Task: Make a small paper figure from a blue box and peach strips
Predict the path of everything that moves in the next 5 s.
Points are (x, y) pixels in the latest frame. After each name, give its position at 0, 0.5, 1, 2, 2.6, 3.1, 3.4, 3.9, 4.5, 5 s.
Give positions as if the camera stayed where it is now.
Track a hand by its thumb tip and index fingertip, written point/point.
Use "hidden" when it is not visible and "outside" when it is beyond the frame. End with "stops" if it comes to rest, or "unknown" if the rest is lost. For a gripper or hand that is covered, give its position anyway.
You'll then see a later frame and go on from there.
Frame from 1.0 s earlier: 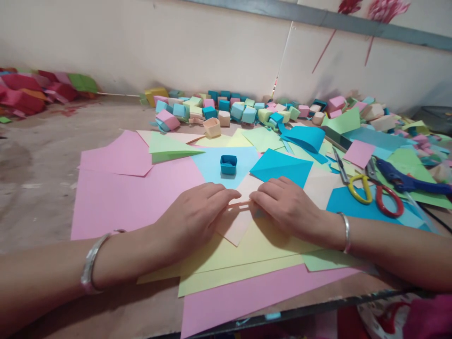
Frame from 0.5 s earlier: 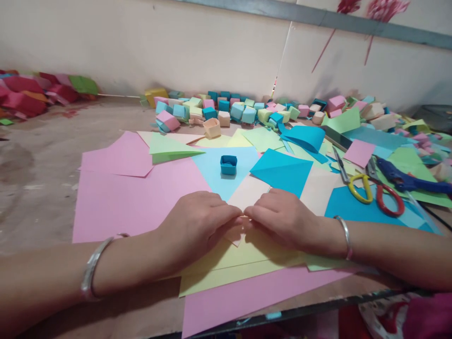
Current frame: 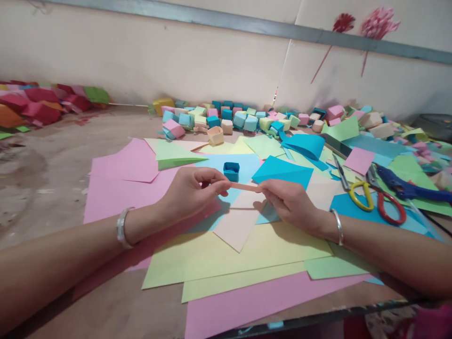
narrow folded peach paper strip: (244, 187) (243, 176) (234, 192) (225, 182) (206, 97) (193, 91) (189, 88) (197, 72) (225, 63) (234, 50)
left hand: (230, 183)/(229, 192) (220, 165)/(222, 174) (225, 189)/(229, 180) (241, 183)/(243, 197) (238, 123)/(225, 142) (233, 119)/(222, 139) (231, 120)/(227, 141) (217, 131)/(226, 149) (219, 136)/(220, 150) (225, 124)/(222, 133)
right hand: (264, 191)/(259, 196) (266, 185)/(263, 193) (271, 188)/(261, 192) (265, 201)/(266, 212) (270, 123)/(253, 122) (239, 127)/(222, 134) (233, 128)/(229, 134) (228, 136)/(234, 134) (229, 137)/(231, 143) (226, 129)/(235, 141)

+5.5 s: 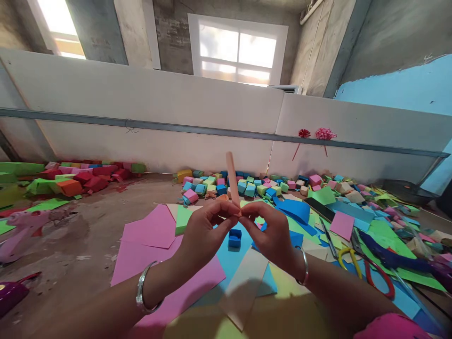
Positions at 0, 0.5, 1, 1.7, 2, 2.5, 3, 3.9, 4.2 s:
narrow folded peach paper strip: (233, 182) (240, 187) (236, 202) (242, 201) (239, 194) (247, 193) (247, 217) (248, 250) (248, 275)
left hand: (239, 217)/(239, 215) (235, 217)/(237, 217) (234, 216)/(237, 219) (241, 224)/(238, 224) (242, 216)/(233, 210) (244, 219)/(238, 215) (245, 225)/(240, 226) (242, 230)/(241, 227) (250, 228)/(241, 228)
right hand: (243, 219)/(242, 217) (244, 217)/(242, 216) (245, 217)/(242, 219) (254, 222)/(248, 228) (250, 231)/(239, 234) (243, 219)/(245, 217) (244, 228)/(246, 225) (250, 230)/(244, 231) (251, 228)/(244, 233)

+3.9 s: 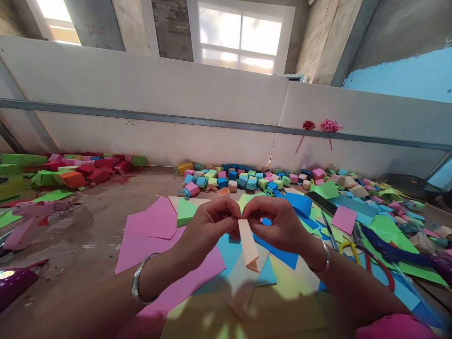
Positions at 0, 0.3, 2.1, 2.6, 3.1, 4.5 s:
narrow folded peach paper strip: (248, 243) (247, 267) (253, 235) (247, 247) (250, 251) (257, 215)
left hand: (242, 223)/(241, 220) (249, 221)/(241, 221) (252, 218)/(252, 217) (248, 214)/(247, 218) (244, 212)/(237, 211) (244, 214)/(242, 211)

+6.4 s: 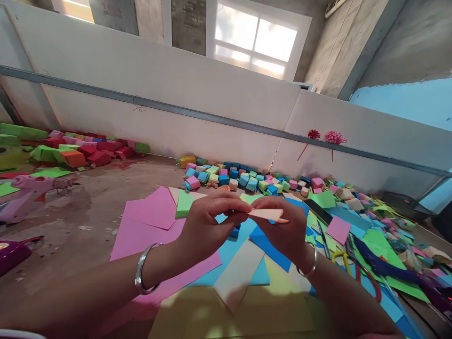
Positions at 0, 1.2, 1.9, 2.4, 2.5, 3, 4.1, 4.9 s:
narrow folded peach paper strip: (267, 215) (252, 212) (244, 240) (245, 248) (243, 241) (242, 238) (248, 221) (255, 204)
left hand: (246, 215)/(253, 212) (247, 217)/(247, 219) (244, 221)/(243, 220) (244, 219)/(248, 228) (246, 219)/(248, 225) (249, 222)/(248, 231) (250, 207)/(243, 214) (252, 216)/(247, 213)
right hand: (252, 212)/(256, 214) (251, 221)/(249, 215) (252, 218)/(249, 217) (250, 223)/(249, 215) (250, 223)/(249, 215) (254, 229)/(248, 212) (252, 215)/(248, 218) (250, 212)/(252, 201)

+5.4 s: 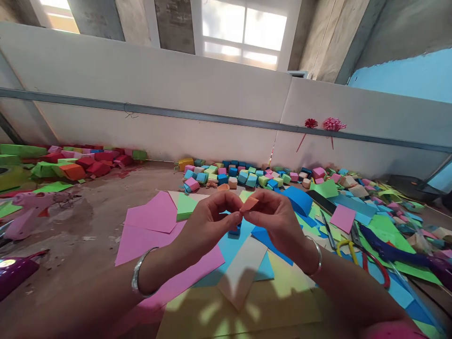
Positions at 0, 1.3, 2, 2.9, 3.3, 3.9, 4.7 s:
narrow folded peach paper strip: (249, 203) (242, 231) (243, 229) (244, 205) (242, 204) (246, 212) (243, 214)
left hand: (250, 213)/(245, 215) (247, 216)/(240, 214) (248, 215)/(237, 212) (242, 210)/(230, 210) (244, 214)/(235, 210) (246, 215)/(234, 214) (247, 217)/(241, 214)
right hand: (243, 215)/(250, 214) (244, 217)/(243, 219) (250, 212)/(246, 218) (243, 212)/(245, 208) (242, 210)/(244, 204) (242, 216)/(249, 215) (243, 216)/(244, 216)

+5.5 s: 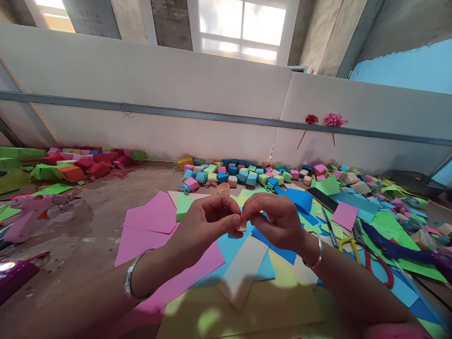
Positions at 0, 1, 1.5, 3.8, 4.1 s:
narrow folded peach paper strip: (242, 224) (239, 214) (236, 209) (216, 273) (223, 197)
left hand: (246, 218)/(242, 217) (244, 209)/(237, 209) (240, 204)/(233, 205) (206, 274)/(182, 280) (225, 201)/(214, 207)
right hand: (254, 215)/(246, 228) (246, 207)/(244, 217) (243, 214)/(240, 217) (219, 277)/(222, 278) (252, 180)/(253, 189)

